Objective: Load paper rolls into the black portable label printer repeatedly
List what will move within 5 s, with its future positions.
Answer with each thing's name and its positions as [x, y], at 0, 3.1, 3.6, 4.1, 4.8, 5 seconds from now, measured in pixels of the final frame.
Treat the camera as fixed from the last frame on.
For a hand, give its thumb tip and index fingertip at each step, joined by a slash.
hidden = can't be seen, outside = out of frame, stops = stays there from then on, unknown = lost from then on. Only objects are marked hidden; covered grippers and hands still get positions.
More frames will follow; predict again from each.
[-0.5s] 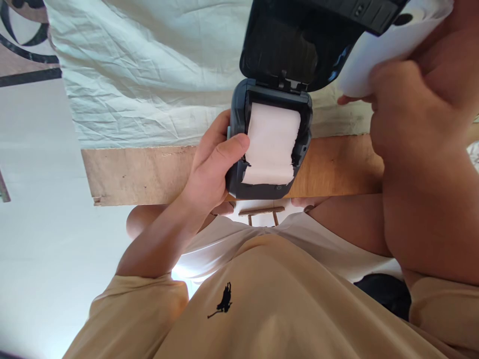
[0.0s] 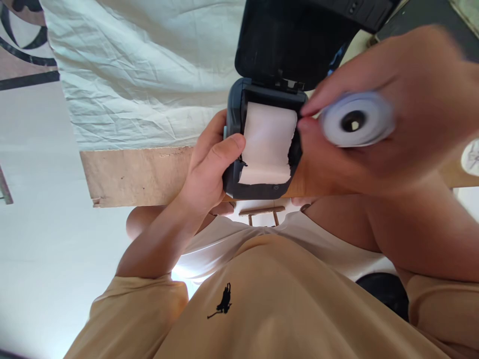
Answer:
left hand: [225, 87]/[257, 118] [283, 121]/[257, 125] [272, 138]/[254, 127] [274, 133]/[253, 140] unknown

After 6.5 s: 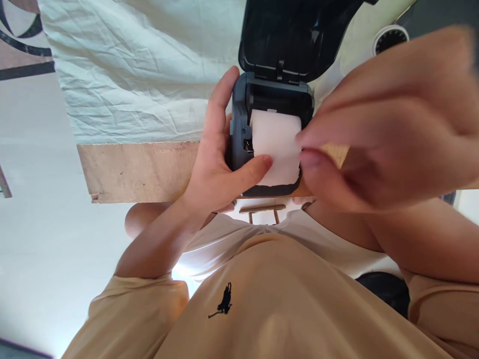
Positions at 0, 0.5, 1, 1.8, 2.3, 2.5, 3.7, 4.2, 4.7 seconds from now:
white paper roll: [279, 145] [277, 151] [277, 172] [273, 173] [272, 173] [272, 173] stops

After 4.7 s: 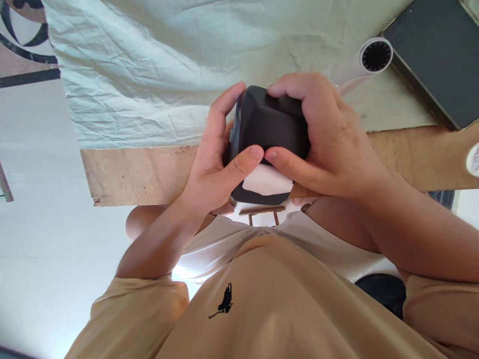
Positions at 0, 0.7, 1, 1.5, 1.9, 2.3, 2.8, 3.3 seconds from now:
left hand: [296, 113]/[271, 45] [279, 135]/[269, 64] [254, 157]/[253, 92] [259, 161]/[252, 93] [256, 152]/[249, 93] [263, 151]/[242, 91] [258, 159]/[244, 92] [284, 109]/[258, 49]

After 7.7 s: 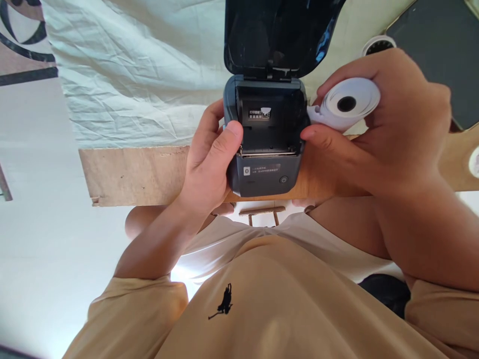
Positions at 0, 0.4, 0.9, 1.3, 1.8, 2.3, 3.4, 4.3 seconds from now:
white paper roll: [346, 105] [343, 108] [335, 111] [330, 115] stops
left hand: [265, 118]/[247, 108] [246, 101]/[246, 108] [191, 86]/[245, 107] [221, 101]/[247, 108] [234, 106]/[248, 114] [190, 105]/[248, 109] [280, 107]/[254, 113] [269, 111]/[255, 108]
right hand: [294, 142]/[308, 101] [295, 141]/[306, 100] [307, 136]/[305, 109] [311, 133]/[301, 103] [321, 129]/[315, 106] [323, 125]/[314, 104] [318, 128]/[313, 109] [317, 128]/[314, 110]

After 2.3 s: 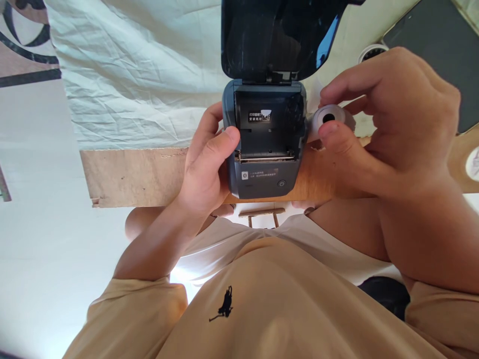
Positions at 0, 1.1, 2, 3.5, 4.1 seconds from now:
left hand: [191, 108]/[249, 111] [281, 110]/[254, 115] [270, 114]/[256, 111] [269, 117]/[252, 112] [278, 113]/[261, 111]
right hand: [323, 128]/[314, 106] [318, 130]/[313, 111] [317, 131]/[314, 113] [316, 130]/[310, 118] [313, 134]/[309, 120]

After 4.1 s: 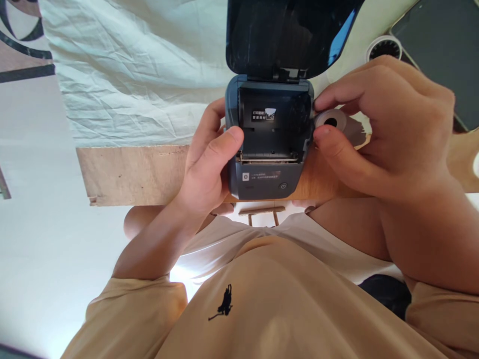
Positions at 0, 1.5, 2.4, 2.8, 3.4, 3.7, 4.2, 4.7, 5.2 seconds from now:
left hand: [281, 109]/[263, 108] [283, 110]/[261, 111] [286, 111]/[258, 111] [281, 113]/[262, 109] [278, 115]/[255, 114] [287, 110]/[263, 113] [301, 113]/[266, 111] [281, 112]/[264, 111] [294, 112]/[260, 113]

